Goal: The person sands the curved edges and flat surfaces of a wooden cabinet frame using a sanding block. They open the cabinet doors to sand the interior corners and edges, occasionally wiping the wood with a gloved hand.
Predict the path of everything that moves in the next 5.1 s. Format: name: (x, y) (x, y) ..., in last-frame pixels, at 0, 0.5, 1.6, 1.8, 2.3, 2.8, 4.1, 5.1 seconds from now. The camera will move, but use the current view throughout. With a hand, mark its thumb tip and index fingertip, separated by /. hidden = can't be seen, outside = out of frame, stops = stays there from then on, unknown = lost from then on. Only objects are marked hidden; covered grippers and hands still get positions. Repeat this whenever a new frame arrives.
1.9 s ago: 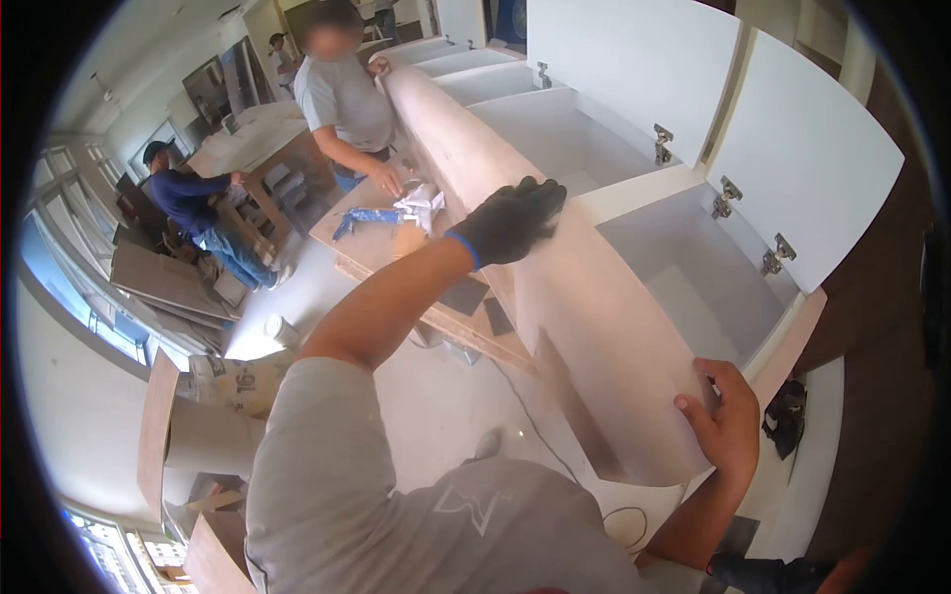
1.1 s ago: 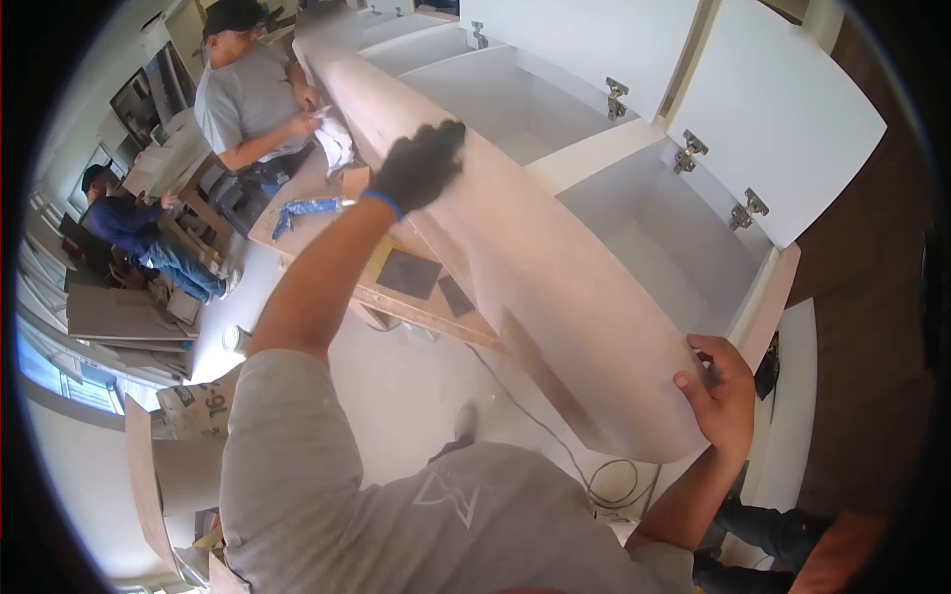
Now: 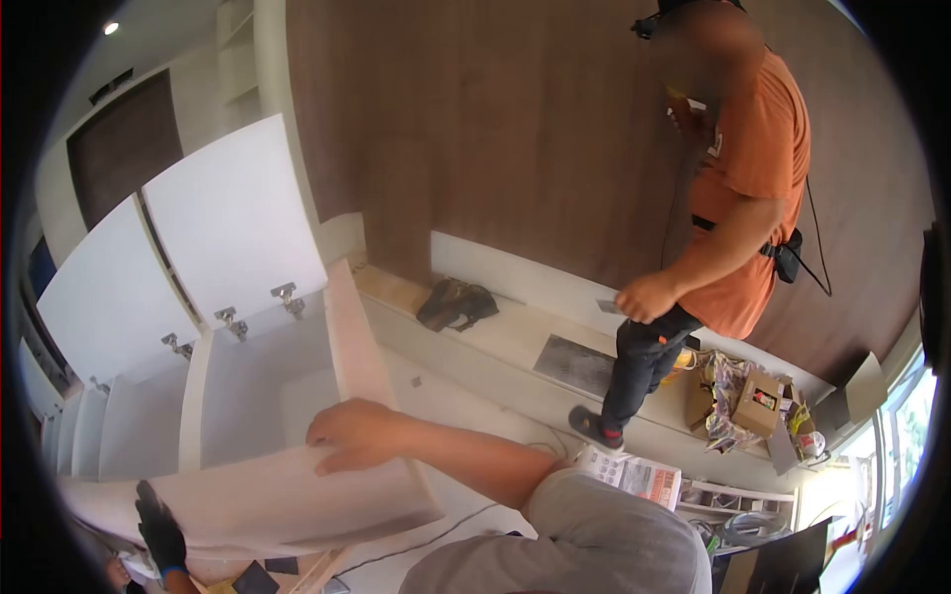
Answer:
sanding block wrapped in sandpaper: hidden hidden (184, 501) (196, 501) (191, 493) (178, 493) (212, 504) (300, 486)
left hand: (164, 514)/(147, 486) (172, 508)/(159, 480) (191, 516)/(166, 478) (201, 510)/(179, 477) (200, 504)/(178, 472) (190, 501)/(173, 477) (223, 514)/(195, 485) (305, 502)/(280, 455)
right hand: (327, 471)/(319, 444) (326, 476)/(317, 446) (331, 462)/(316, 435) (330, 461)/(315, 435) (332, 465)/(319, 437) (330, 464)/(318, 436) (317, 438)/(313, 434) (319, 435)/(311, 427)

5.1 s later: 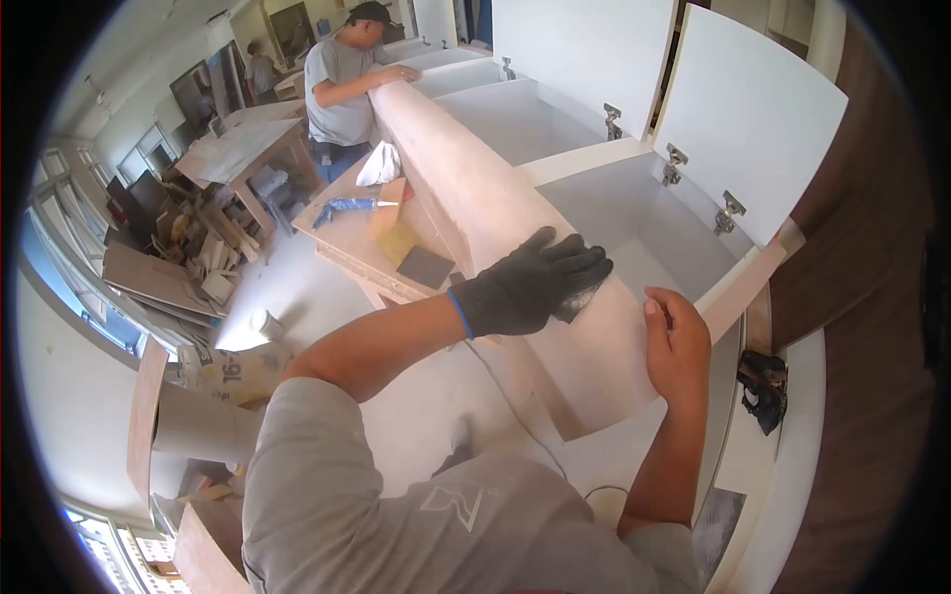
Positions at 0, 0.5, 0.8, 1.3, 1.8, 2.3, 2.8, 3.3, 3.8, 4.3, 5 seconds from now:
sanding block wrapped in sandpaper: (580, 294) (479, 162) (469, 154) (468, 150) (470, 179) (476, 167) (497, 102) (524, 24) (489, 168) (479, 169) (479, 163)
left hand: (563, 303)/(605, 264) (476, 175)/(485, 157) (463, 170)/(480, 140) (457, 166)/(477, 138) (461, 189)/(478, 159) (455, 178)/(485, 152) (496, 40)/(520, 23) (509, 38)/(527, 31) (483, 196)/(501, 168) (480, 189)/(496, 161) (474, 185)/(488, 159)

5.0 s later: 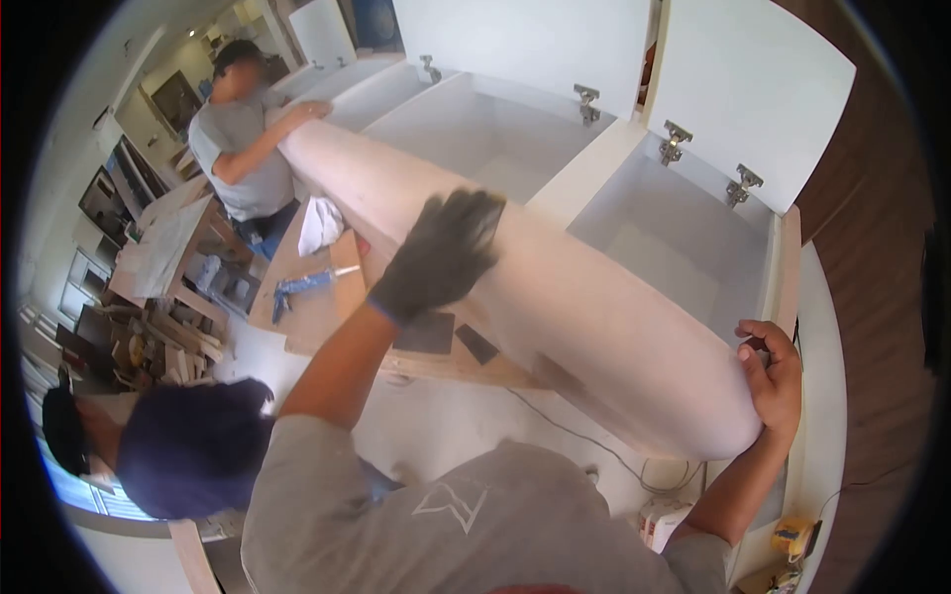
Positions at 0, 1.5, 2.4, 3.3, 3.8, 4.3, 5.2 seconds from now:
sanding block wrapped in sandpaper: (487, 221) (500, 205) (484, 218) (496, 202) (506, 211) (546, 259) (633, 283)
left hand: (491, 254)/(500, 213) (507, 229)/(507, 189) (496, 238)/(494, 206) (502, 224)/(504, 194) (516, 236)/(516, 200) (568, 291)/(557, 235) (646, 306)/(637, 272)
right hand: (744, 347)/(741, 326) (738, 344)/(738, 322) (741, 352)/(745, 330) (739, 348)/(743, 326) (737, 354)/(742, 331) (728, 364)/(733, 339) (725, 386)/(726, 355)

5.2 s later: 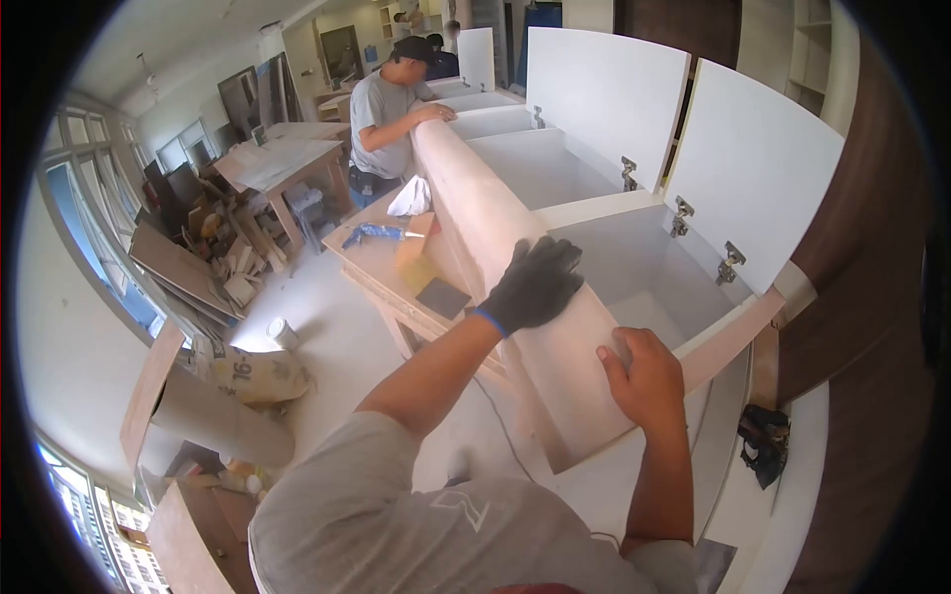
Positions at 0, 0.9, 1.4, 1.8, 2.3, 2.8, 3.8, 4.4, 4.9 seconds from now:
sanding block wrapped in sandpaper: (566, 263) (586, 298) (592, 282) (595, 296) (590, 322) (603, 302) (589, 325) (604, 313) (601, 337)
left hand: (570, 282)/(573, 258) (586, 319)/(594, 287) (595, 308)/(597, 281) (598, 321)/(604, 285) (594, 353)/(597, 311) (604, 328)/(612, 289) (598, 352)/(601, 311) (611, 343)/(614, 304) (604, 377)/(613, 334)
right hand: (605, 353)/(619, 337) (613, 347)/(623, 331) (615, 342)/(625, 329) (624, 341)/(629, 329) (624, 339)/(630, 326) unknown

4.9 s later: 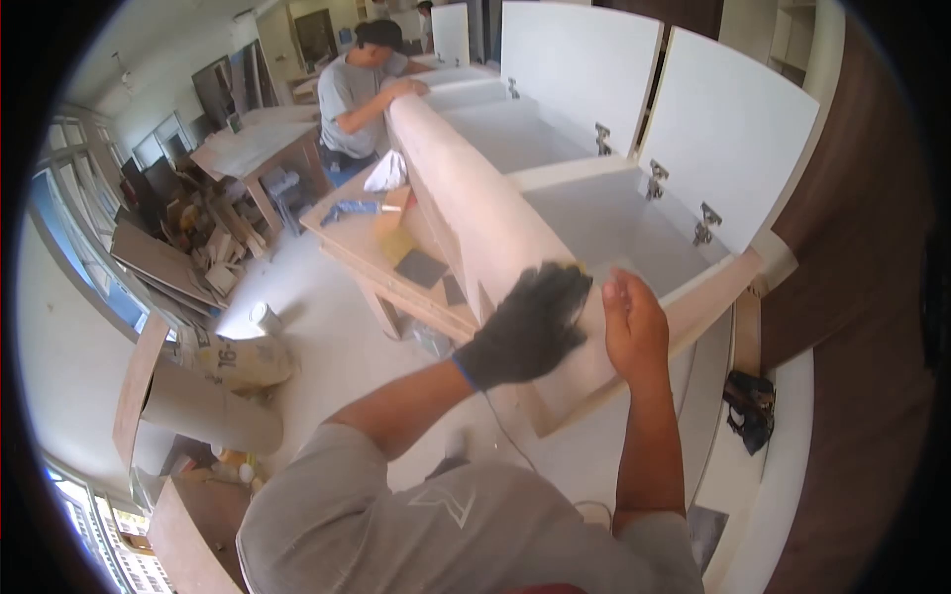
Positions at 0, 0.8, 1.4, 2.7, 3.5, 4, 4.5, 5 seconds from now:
sanding block wrapped in sandpaper: (575, 290) (578, 269) (593, 287) (549, 240) (508, 194) (494, 179) (472, 162) (455, 147)
left hand: (580, 329)/(587, 286) (585, 290)/(589, 252) (596, 318)/(599, 274) (553, 277)/(564, 249) (512, 206)/(517, 189) (483, 190)/(496, 173) (467, 175)/(472, 155) (463, 165)/(466, 141)
right hand: (608, 284)/(617, 272) (594, 96)/(567, 67) (652, 65)/(630, 46) (624, 287)/(621, 281) (624, 291)/(625, 276) (626, 287)/(634, 283) (630, 301)/(648, 295) (634, 301)/(655, 298)

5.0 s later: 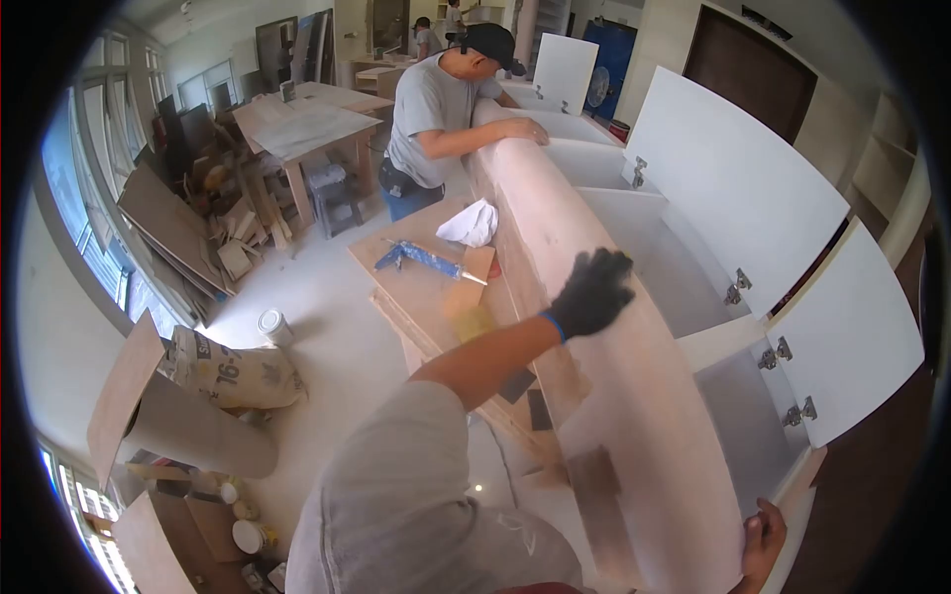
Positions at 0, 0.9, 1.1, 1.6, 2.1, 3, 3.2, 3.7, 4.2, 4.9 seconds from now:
sanding block wrapped in sandpaper: (618, 273) (688, 383) (721, 464) (725, 471) (735, 512) (771, 557) (764, 551) (721, 548) (735, 519) (704, 522)
left hand: (624, 303)/(634, 271) (673, 402)/(699, 383) (692, 470)/(725, 447) (704, 493)/(735, 469) (714, 537)/(744, 506) (774, 550)/(785, 534) (770, 530)/(770, 521) (717, 427)/(698, 403) (710, 410)/(708, 404) (718, 421)/(715, 412)
right hand: (753, 519)/(760, 504) (749, 523)/(755, 504) (753, 519)/(758, 502) (777, 519)/(778, 493) (765, 519)/(774, 489) (777, 550)/(773, 532) (773, 549)/(770, 536) (701, 562)/(728, 547) (714, 521)/(744, 508) (683, 523)/(719, 516)

